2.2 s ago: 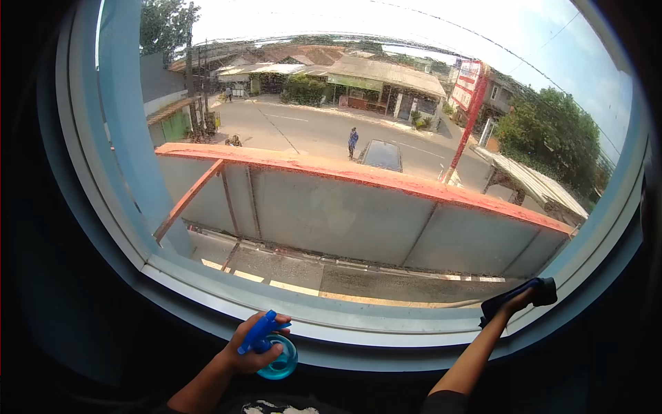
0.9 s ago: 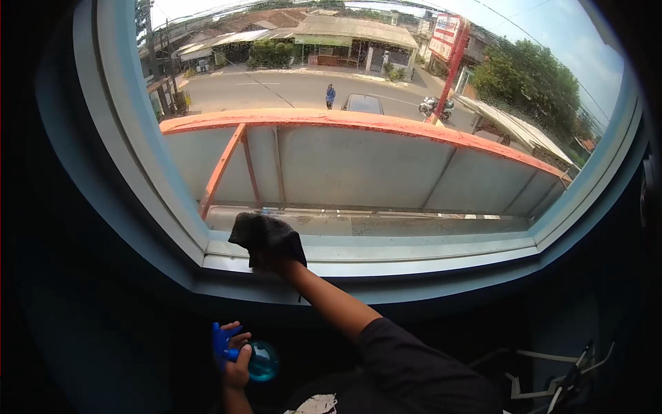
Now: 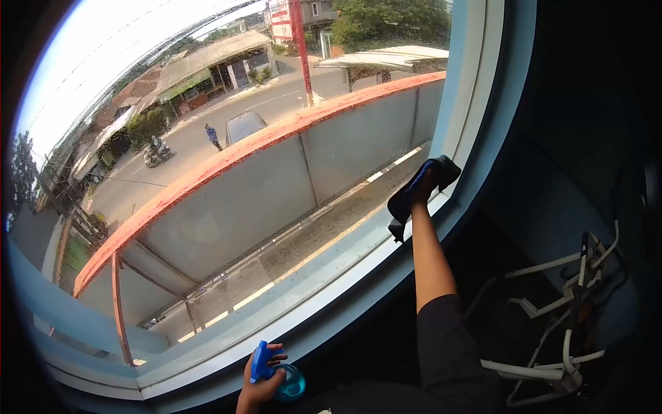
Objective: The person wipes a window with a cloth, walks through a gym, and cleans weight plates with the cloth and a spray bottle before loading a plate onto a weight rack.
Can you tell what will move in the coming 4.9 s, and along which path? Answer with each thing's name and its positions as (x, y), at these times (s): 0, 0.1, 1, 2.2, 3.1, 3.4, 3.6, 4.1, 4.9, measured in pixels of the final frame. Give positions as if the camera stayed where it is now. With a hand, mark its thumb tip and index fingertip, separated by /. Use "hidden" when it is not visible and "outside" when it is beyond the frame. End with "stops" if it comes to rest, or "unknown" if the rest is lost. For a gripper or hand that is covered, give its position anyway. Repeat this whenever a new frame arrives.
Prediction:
blue spray bottle: (281, 377) (283, 376) outside outside outside outside outside outside outside
blue and grey cloth: (422, 186) (432, 186) (320, 284) (79, 390) hidden (135, 394) (149, 397) hidden (165, 336)
left hand: (285, 372)/(273, 347) (287, 373)/(276, 347) outside/(224, 393) outside outside outside outside outside outside
right hand: (429, 166)/(429, 164) (438, 161)/(436, 160) (321, 277)/(342, 268) unknown

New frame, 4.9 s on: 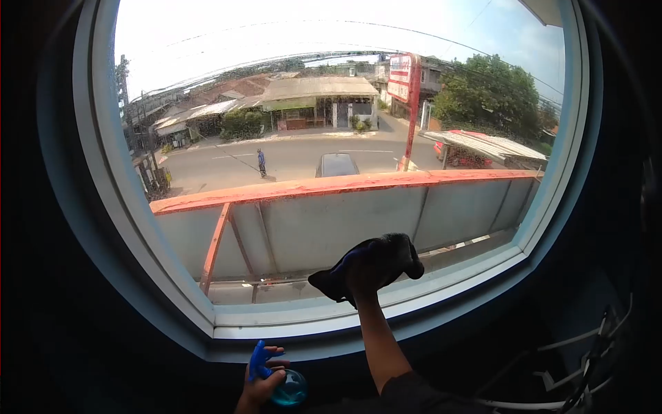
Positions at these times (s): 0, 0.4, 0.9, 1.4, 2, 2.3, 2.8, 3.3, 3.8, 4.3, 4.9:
blue spray bottle: (279, 381) (296, 383) (310, 332) (349, 335) (359, 335) (396, 298) (441, 297) (444, 289) (446, 266) (450, 291) (489, 296)
blue and grey cloth: (367, 266) (370, 303) outside (474, 146) (469, 249) (506, 32) (528, 160) (508, 239) (559, 61) (543, 208) (510, 262)
left hand: (283, 374)/(273, 349) (304, 377)/(296, 354) (331, 350)/(316, 316) (357, 331)/(349, 305) (366, 338)/(359, 306) (408, 317)/(403, 283) (451, 299)/(446, 279) (453, 300)/(448, 269) (455, 286)/(451, 257) (457, 301)/(455, 275) (492, 295)/(488, 283)
right hand: (352, 255)/(364, 256) (365, 291)/(373, 294) outside (460, 130)/(474, 114) (498, 245)/(494, 249) (502, 26)/(509, 23) (528, 145)/(534, 142) (526, 235)/(525, 238) (556, 48)/(562, 40) (554, 196)/(554, 202) (510, 261)/(512, 262)

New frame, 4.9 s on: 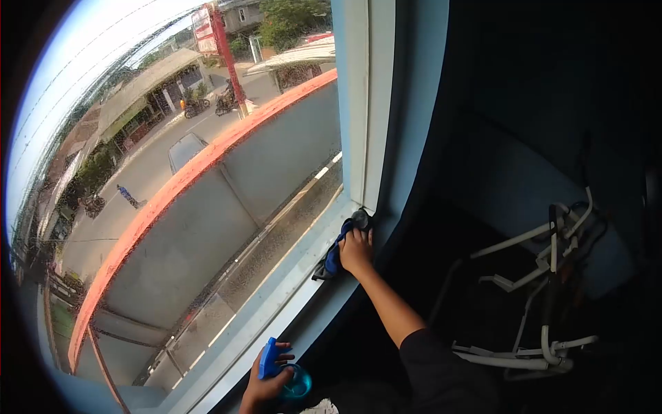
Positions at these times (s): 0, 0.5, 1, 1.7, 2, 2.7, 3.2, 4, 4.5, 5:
blue spray bottle: (287, 375) (289, 377) (294, 384) (292, 394) outside outside (273, 406) (275, 401) (274, 405) outside
blue and grey cloth: (342, 242) (363, 269) (331, 261) (315, 359) (281, 389) (254, 406) (277, 369) (277, 365) (274, 369) (239, 410)
left hand: (292, 371)/(282, 346) (295, 373)/(285, 349) (299, 377)/(289, 358) (297, 389)/(286, 370) outside/(269, 399) outside/(246, 408) (274, 400)/(258, 371) (276, 394)/(257, 366) (275, 399)/(257, 372) outside
right hand: (341, 242)/(347, 238) (387, 253)/(371, 244) (316, 260)/(318, 249) (330, 349)/(315, 351) (286, 382)/(275, 381) (274, 354)/(276, 346) (287, 301)/(295, 295) (286, 302)/(293, 299) (300, 294)/(309, 291) (257, 406)/(254, 398)

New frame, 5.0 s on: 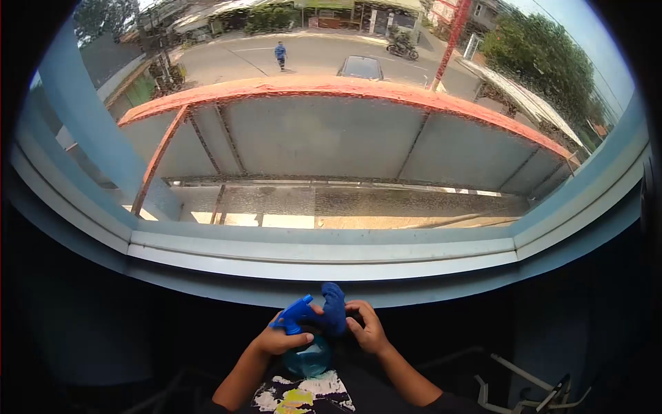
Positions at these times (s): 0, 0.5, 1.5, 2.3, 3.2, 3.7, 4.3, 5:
blue spray bottle: (304, 345) (152, 368) (93, 369) hidden hidden hidden hidden hidden
blue and grey cloth: (332, 310) (147, 325) (87, 357) hidden outside hidden hidden hidden
left hand: (311, 339)/(316, 308) (151, 359)/(145, 338) (88, 365)/(89, 371) unknown
right hand: (348, 319)/(348, 309) (147, 310)/(152, 314) (91, 357)/(92, 356) unknown

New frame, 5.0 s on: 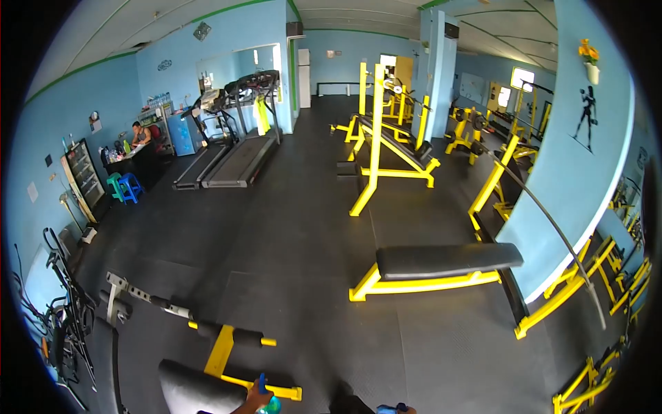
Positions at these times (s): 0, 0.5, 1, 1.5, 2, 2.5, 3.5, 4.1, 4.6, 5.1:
blue spray bottle: (267, 398) (262, 325) (269, 220) (272, 191) (279, 160) (290, 137) (304, 113) (308, 110) (317, 99) (322, 97)
blue and grey cloth: (391, 409) (363, 283) (360, 249) (338, 180) (334, 162) (330, 147) (328, 122) (332, 109) (336, 111) (343, 102)
left hand: (273, 394)/(263, 379) (265, 318)/(256, 311) (273, 216)/(267, 214) (274, 188)/(268, 186) (282, 157)/(277, 158) (291, 135)/(288, 135) (305, 112)/(305, 112) (309, 109)/(307, 109) (318, 98)/(317, 98) (324, 97)/(322, 97)
right hand: (394, 408)/(396, 406) (374, 289)/(378, 292) (359, 242)/(362, 246) (342, 179)/(344, 182) (335, 161)/(337, 163) (331, 145)/(333, 148) (329, 121)/(332, 123) (332, 109)/(334, 110) (337, 110)/(338, 112) (343, 101)/(345, 102)

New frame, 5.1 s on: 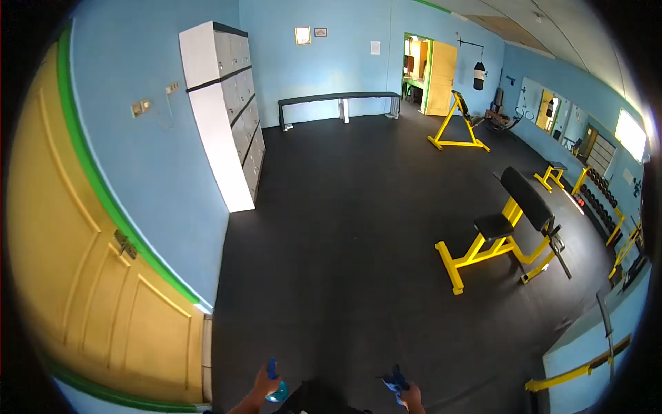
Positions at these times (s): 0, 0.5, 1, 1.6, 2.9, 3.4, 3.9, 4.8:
blue spray bottle: (275, 385) (329, 268) (384, 192) (397, 156) (399, 113) (404, 107) (414, 100) (433, 98)
blue and grey cloth: (395, 384) (418, 288) (447, 247) (443, 162) (432, 127) (435, 119) (438, 109) (453, 104)
left hand: (282, 378)/(274, 366) (336, 262)/(329, 255) (386, 194)/(383, 187) (400, 154)/(396, 152) (401, 113)/(398, 112) (406, 107)/(403, 107) (415, 99)/(413, 99) (434, 98)/(433, 98)
right hand: (399, 390)/(403, 386) (426, 292)/(428, 291) (445, 245)/(445, 247) (447, 164)/(448, 166) (434, 126)/(435, 128) (435, 118)/(436, 120) (438, 108)/(440, 111) (453, 103)/(454, 105)

